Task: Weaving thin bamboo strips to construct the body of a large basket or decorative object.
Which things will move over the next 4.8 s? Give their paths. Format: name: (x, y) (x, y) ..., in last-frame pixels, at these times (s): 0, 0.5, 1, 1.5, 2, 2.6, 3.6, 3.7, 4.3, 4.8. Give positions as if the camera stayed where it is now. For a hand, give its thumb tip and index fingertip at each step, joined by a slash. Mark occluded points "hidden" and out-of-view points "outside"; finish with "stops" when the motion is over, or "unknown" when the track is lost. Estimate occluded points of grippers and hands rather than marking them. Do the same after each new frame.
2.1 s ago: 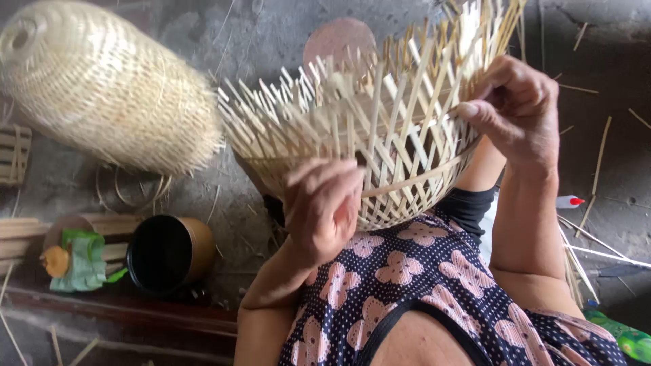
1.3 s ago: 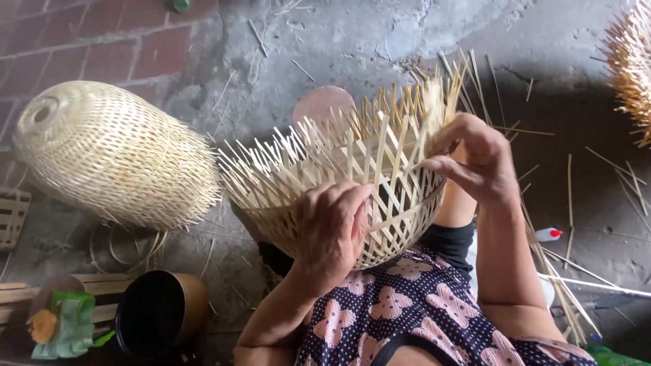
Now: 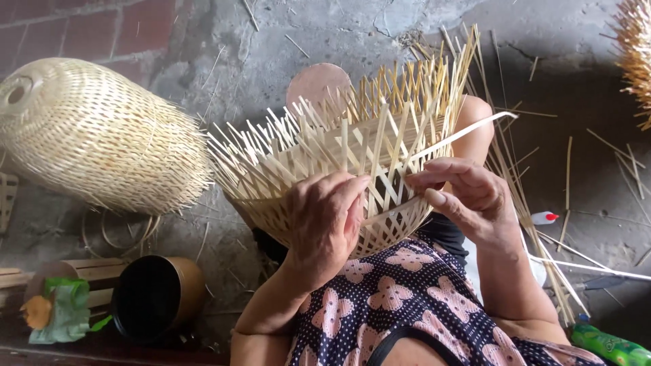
unfinished open-weave bamboo basket: (341, 165) (350, 165) (339, 165) (330, 168) (331, 172) (360, 165) (341, 166) (346, 164) (345, 169) (338, 166)
long thin bamboo weaving strip: (458, 135) (492, 111) (489, 112) (486, 113) (482, 114) (461, 139) (459, 133) (463, 130) (469, 134) (434, 151)
left hand: (368, 194)/(360, 176) (370, 195)/(364, 181) (369, 194)/(377, 172) (365, 193)/(369, 174) (371, 201)/(371, 188) (230, 211)/(219, 201) (227, 203)/(211, 196) (241, 206)/(216, 204) (358, 200)/(343, 180) (353, 194)/(337, 175)
right hand: (435, 197)/(430, 164) (392, 155)/(395, 134) (387, 163)/(385, 129) (382, 168)/(386, 156) (367, 172)/(363, 156) (490, 125)/(484, 127) (445, 158)/(455, 111) (477, 149)/(461, 123) (467, 133)/(455, 145) (394, 235)/(396, 193)

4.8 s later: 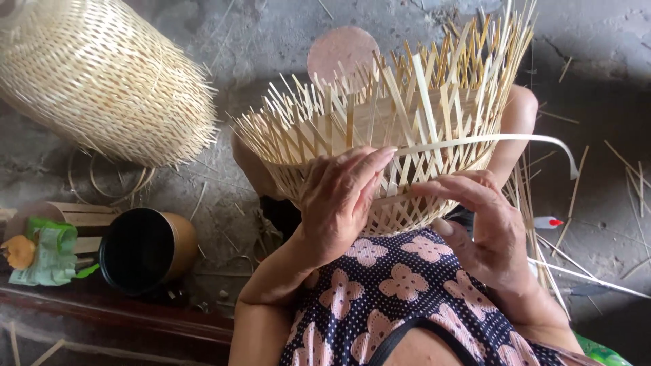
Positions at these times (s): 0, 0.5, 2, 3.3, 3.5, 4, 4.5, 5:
unfinished open-weave bamboo basket: (378, 140) (380, 139) (377, 138) (391, 133) stops
long thin bamboo weaving strip: (493, 137) (528, 113) (528, 175) (555, 135) (552, 124) (544, 131) (552, 131) (549, 128)
left hand: (385, 173)/(381, 149) (387, 172)/(376, 132) (393, 161)/(383, 156) (401, 157)/(404, 143) (411, 153)/(403, 133) (414, 155)/(388, 114) (413, 148)/(410, 130) (420, 156)/(413, 126)
right hand: (429, 221)/(440, 178) (475, 177)/(474, 166) (412, 181)/(420, 163) (437, 202)/(457, 157) (441, 202)/(450, 159) (437, 178)/(456, 151) (443, 193)/(457, 149) (424, 156)/(438, 139)

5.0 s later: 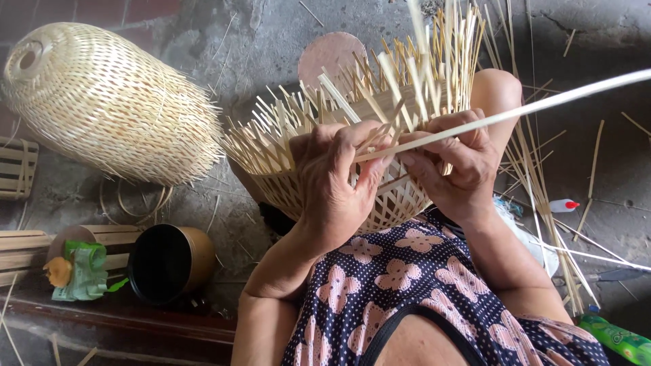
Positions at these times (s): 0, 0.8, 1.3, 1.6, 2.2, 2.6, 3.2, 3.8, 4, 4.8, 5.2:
unfinished open-weave bamboo basket: (361, 137) (351, 149) (341, 157) (345, 154) (350, 148) (350, 150) (356, 147) (349, 151) stops
long thin bamboo weaving strip: (503, 116) (483, 136) (482, 152) (478, 161) (508, 107) (501, 108) (525, 87) (498, 84) (476, 75) (499, 82) (511, 86)
left hand: (391, 154)/(375, 128) (355, 172)/(332, 157) (357, 171)/(336, 167) (356, 168)/(340, 163) (364, 179)/(342, 164) (363, 174)/(349, 157) (360, 177)/(344, 163) (355, 172)/(343, 162) (360, 178)/(343, 162) (367, 180)/(343, 163) (367, 180)/(345, 163)
right hand: (399, 155)/(406, 137) (366, 158)/(365, 130) (354, 152)/(367, 126) (386, 175)/(400, 167) (438, 118)/(453, 100) (460, 127)/(473, 80) (422, 131)/(447, 117) (390, 153)/(386, 142) (416, 137)/(421, 134) (429, 128)/(449, 110) (388, 136)/(405, 131)

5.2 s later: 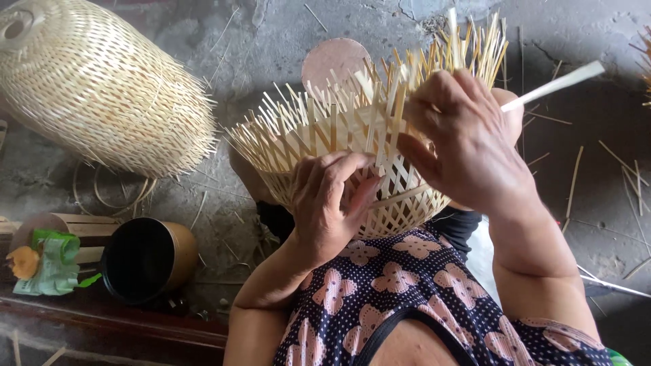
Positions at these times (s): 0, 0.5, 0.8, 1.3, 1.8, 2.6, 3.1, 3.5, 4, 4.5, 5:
unfinished open-weave bamboo basket: (368, 147) (361, 152) (364, 154) (365, 159) (364, 157) (359, 157) (360, 154) (361, 159) (364, 158) (353, 151) (348, 156)
long thin bamboo weaving strip: (534, 94) (522, 114) (517, 89) (514, 108) (497, 113) (489, 116) (514, 90) (500, 116) (490, 119) (455, 124) (438, 131)
left hand: (380, 177)/(364, 157) (382, 182)/(360, 156) (379, 180)/(357, 147) (373, 171)/(355, 165) (371, 169)/(354, 144) (360, 175)/(349, 168) (358, 178)/(326, 155) (348, 175)/(337, 164) (356, 177)/(337, 160) (335, 188)/(306, 171) (331, 192)/(309, 177)
right hand: (403, 136)/(423, 131) (388, 149)/(390, 126) (386, 154)/(379, 134) (385, 174)/(389, 139) (378, 154)/(379, 134) (361, 150)/(387, 141) (368, 147)/(382, 136) (369, 165)/(384, 146) (365, 149)/(356, 125) (379, 224)/(375, 157) (372, 229)/(371, 157)

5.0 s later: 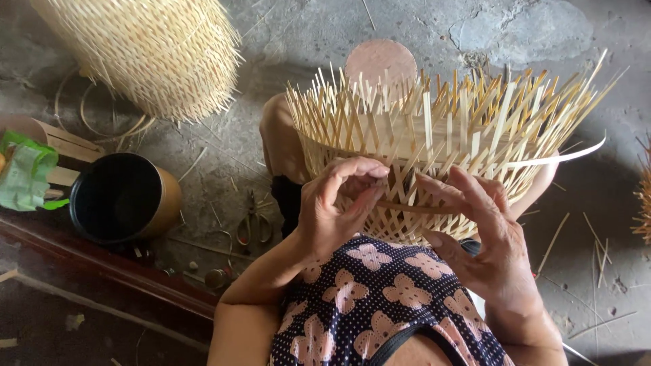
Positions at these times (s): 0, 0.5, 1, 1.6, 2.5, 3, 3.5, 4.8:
unfinished open-weave bamboo basket: (422, 158) (425, 160) (421, 161) (427, 161) (428, 159) (443, 159) (449, 162) (443, 161)
long thin bamboo weaving strip: (534, 163) (549, 168) (546, 168) (533, 168) (514, 176) (512, 181) (512, 173) (508, 175)
left hand: (382, 187)/(374, 165) (375, 206)/(363, 175) (369, 202)/(364, 177) (401, 189)/(398, 171) (418, 198)/(408, 175) (440, 205)/(445, 181) (433, 145)/(438, 111) (454, 133)/(430, 138)
right hand: (419, 235)/(456, 166) (415, 170)/(395, 157) (416, 175)/(399, 157) (441, 228)/(464, 179) (523, 164)/(547, 168) (524, 181)/(536, 180) (505, 171)/(529, 176) (507, 172)/(527, 171)

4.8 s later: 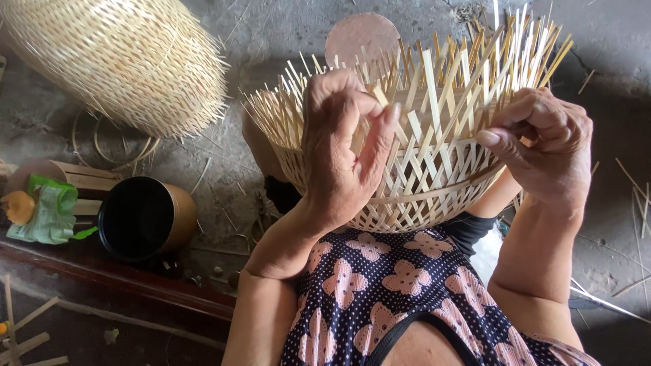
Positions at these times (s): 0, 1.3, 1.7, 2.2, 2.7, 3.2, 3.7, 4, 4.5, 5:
unfinished open-weave bamboo basket: (402, 140) (406, 139) (403, 141) (403, 140) (390, 146) (385, 144) (390, 151) (391, 147) (404, 143) (392, 142)
long thin bamboo weaving strip: (478, 140) (482, 135) (480, 137) (483, 133) (498, 140) (486, 142) (494, 138) (491, 143) (529, 129) (535, 128)
left hand: (399, 111)/(376, 121) (385, 175)/(386, 180) (388, 172)/(384, 182) (387, 168)/(386, 180) (335, 151)/(339, 152) (351, 153)/(349, 145) (339, 130)/(332, 121) (377, 122)/(351, 120) (310, 136)/(286, 123) (260, 122)/(251, 101)
right hand: (475, 137)/(499, 133) (485, 130)/(508, 130) (482, 132)/(505, 136) (486, 128)/(509, 132) (395, 233)/(402, 181) (386, 237)/(401, 166) (396, 238)/(419, 156) (394, 237)/(415, 161) (565, 138)/(557, 136) (541, 148)/(540, 113)

